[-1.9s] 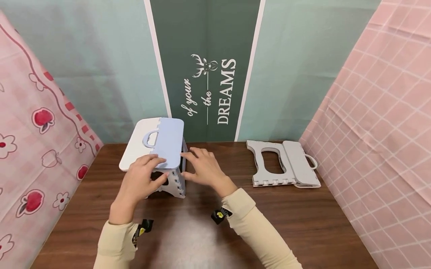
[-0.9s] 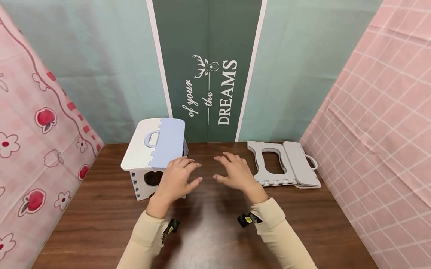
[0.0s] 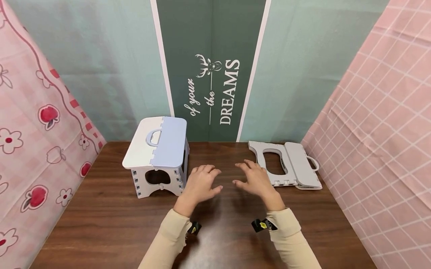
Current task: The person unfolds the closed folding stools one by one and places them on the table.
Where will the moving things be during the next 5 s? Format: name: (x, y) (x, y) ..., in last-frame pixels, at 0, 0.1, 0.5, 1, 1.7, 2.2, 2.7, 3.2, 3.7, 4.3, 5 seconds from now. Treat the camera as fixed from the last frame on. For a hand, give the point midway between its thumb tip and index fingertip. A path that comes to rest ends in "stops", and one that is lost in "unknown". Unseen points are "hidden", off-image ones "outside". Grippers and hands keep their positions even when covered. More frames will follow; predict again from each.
left hand: (224, 180) (226, 181) (232, 183) (241, 184) (249, 184) (254, 184) (259, 183) (259, 182) (260, 182) (263, 186) (261, 186)
right hand: (239, 174) (242, 175) (253, 179) (269, 180) (280, 179) (293, 179) (300, 179) (306, 178) (310, 180) (314, 182) (315, 184)

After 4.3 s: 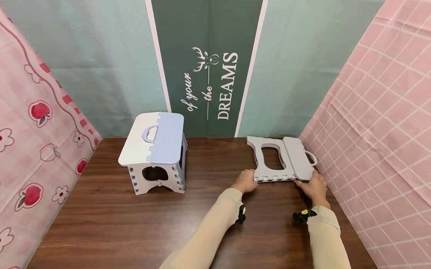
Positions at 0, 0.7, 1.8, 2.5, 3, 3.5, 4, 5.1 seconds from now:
right hand: (312, 177) (313, 179) (313, 184) (317, 182) (318, 178) (322, 175) (322, 172) (317, 167)

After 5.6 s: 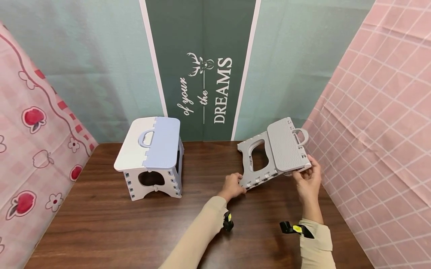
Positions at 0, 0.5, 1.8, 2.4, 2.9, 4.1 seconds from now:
gray folding stool: (273, 154) (271, 153) (263, 150) (259, 150) (254, 149) (246, 149)
right hand: (308, 165) (304, 162) (291, 157) (286, 155) (278, 154) (263, 152)

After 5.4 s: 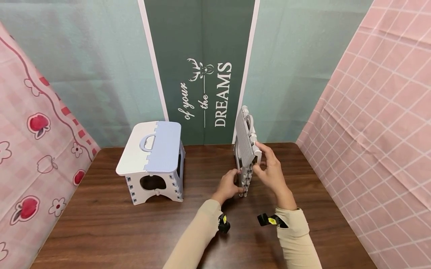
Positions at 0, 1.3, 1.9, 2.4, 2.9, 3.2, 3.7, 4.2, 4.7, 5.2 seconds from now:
right hand: (262, 155) (262, 160) (258, 172) (257, 178) (253, 181) (253, 180) (253, 181) (257, 184) (260, 183) (262, 184)

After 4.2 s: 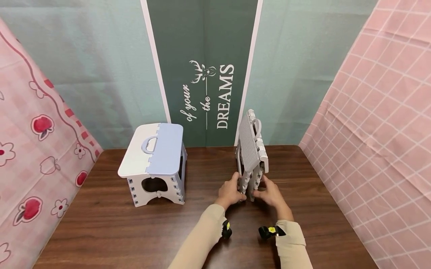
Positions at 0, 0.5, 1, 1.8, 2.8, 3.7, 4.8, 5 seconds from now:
left hand: (249, 189) (248, 188) (246, 189) (245, 190) (241, 189) (239, 188) stops
right hand: (260, 186) (262, 186) (265, 187) (268, 187) (269, 185) (271, 186) stops

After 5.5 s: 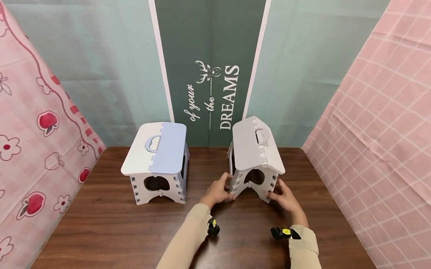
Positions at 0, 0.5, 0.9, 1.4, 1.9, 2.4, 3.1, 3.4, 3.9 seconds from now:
left hand: (238, 189) (240, 184) (242, 176) (245, 168) (255, 164) (260, 164) stops
right hand: (274, 189) (279, 186) (287, 178) (288, 170) (281, 163) (274, 161) (273, 161) stops

